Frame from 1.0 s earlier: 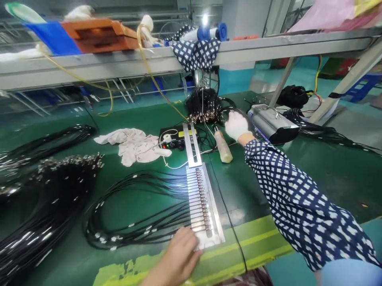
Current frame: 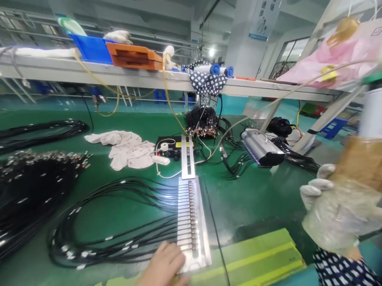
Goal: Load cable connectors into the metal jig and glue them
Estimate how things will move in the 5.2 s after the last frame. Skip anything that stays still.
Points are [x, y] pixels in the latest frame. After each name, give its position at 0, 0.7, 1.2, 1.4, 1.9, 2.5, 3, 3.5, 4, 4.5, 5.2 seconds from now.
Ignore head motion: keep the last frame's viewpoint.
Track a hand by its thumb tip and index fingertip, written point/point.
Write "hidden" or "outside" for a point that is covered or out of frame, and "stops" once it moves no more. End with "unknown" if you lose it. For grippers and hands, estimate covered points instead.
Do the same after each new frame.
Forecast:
glue syringe with white label and green cap: [371, 111] [237, 221] [257, 203] [262, 198] [271, 190] [242, 165] [218, 181] [214, 186] [215, 185] stops
tape-wrapped brown syringe sleeve: [346, 195] [190, 251] outside [254, 265] [219, 153] [219, 157] stops
left hand: [186, 274]/[180, 270] [160, 285]/[182, 236] outside/[273, 269] outside/[242, 251] [224, 162]/[218, 147] [181, 180]/[177, 179] [180, 183]/[177, 185] stops
right hand: outside/[342, 171] [251, 233]/[221, 196] unknown

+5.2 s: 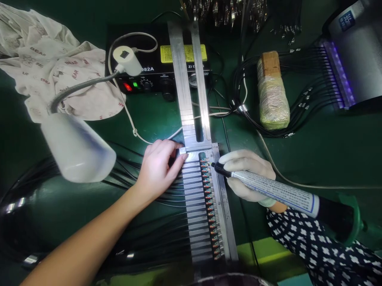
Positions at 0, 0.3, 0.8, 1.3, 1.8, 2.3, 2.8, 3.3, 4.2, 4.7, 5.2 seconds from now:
glue syringe with white label and green cap: [285, 195] [283, 193] [292, 207] [286, 202] [289, 203] [286, 200] [290, 216] [291, 217] [291, 215] [292, 221] [295, 224]
right hand: [227, 176]/[225, 171] [226, 174]/[224, 169] [231, 182]/[228, 177] [228, 178]/[225, 176] [229, 180]/[226, 179] [229, 177]/[225, 175] [228, 190]/[226, 183] [230, 190]/[228, 185] [232, 190]/[229, 185] [229, 195]/[227, 188] [231, 197]/[230, 191]

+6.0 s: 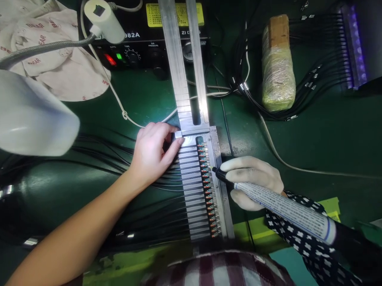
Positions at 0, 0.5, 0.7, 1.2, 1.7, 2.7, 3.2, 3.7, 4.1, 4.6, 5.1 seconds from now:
glue syringe with white label and green cap: [295, 214] [298, 215] [298, 215] [298, 211] [299, 219] [299, 217] [300, 230] [303, 229] [302, 227] [313, 240] [302, 234]
right hand: [230, 187]/[228, 182] [230, 187]/[228, 181] [231, 187]/[229, 181] [231, 184]/[229, 180] [229, 191]/[229, 183] [231, 189]/[230, 182] [232, 199]/[230, 193] [234, 199]/[231, 194] [233, 200]/[231, 192] [239, 198]/[236, 197] [234, 204]/[233, 198]

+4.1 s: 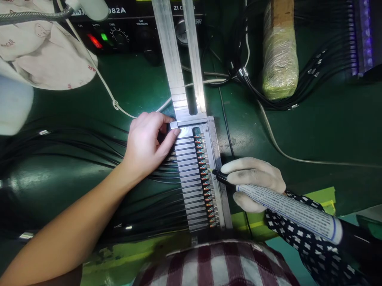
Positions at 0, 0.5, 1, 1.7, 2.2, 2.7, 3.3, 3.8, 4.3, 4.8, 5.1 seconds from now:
glue syringe with white label and green cap: [301, 216] [312, 228] [301, 223] [305, 225] [303, 222] [303, 221] [303, 230] [307, 234] [304, 229] [318, 241] [307, 243]
right hand: [231, 191]/[229, 182] [237, 189]/[234, 187] [232, 195]/[231, 188] [235, 194]/[233, 191] [234, 191]/[231, 189] [232, 193]/[232, 188] [232, 198]/[232, 196] [234, 198]/[232, 199] [233, 196]/[232, 195] [239, 200]/[237, 200] [235, 205]/[233, 204]

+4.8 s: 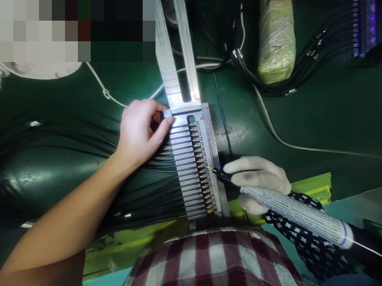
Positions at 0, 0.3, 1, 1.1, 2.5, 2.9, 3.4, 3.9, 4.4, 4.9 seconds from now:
glue syringe with white label and green cap: [309, 218] [299, 222] [300, 221] [300, 221] [300, 233] [299, 228] [302, 231] [302, 230] [298, 227] [301, 241]
right hand: [234, 185]/[231, 185] [230, 190]/[228, 189] [231, 193]/[229, 191] [231, 193]/[229, 191] [231, 196]/[231, 199] [230, 196]/[229, 194] [231, 197]/[231, 196] [231, 196]/[231, 197] [232, 193]/[231, 194] [233, 203]/[233, 203]

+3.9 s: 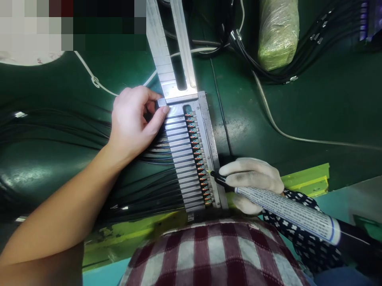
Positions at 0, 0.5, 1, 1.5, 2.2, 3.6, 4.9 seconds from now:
glue syringe with white label and green cap: [300, 217] [296, 215] [299, 228] [301, 228] [299, 223] [303, 238] [300, 234]
right hand: [228, 186]/[229, 187] [230, 183]/[229, 184] [231, 193]/[230, 194] [231, 192]/[229, 195] [229, 192]/[229, 191] [236, 203]/[232, 202] [232, 201]/[230, 200]

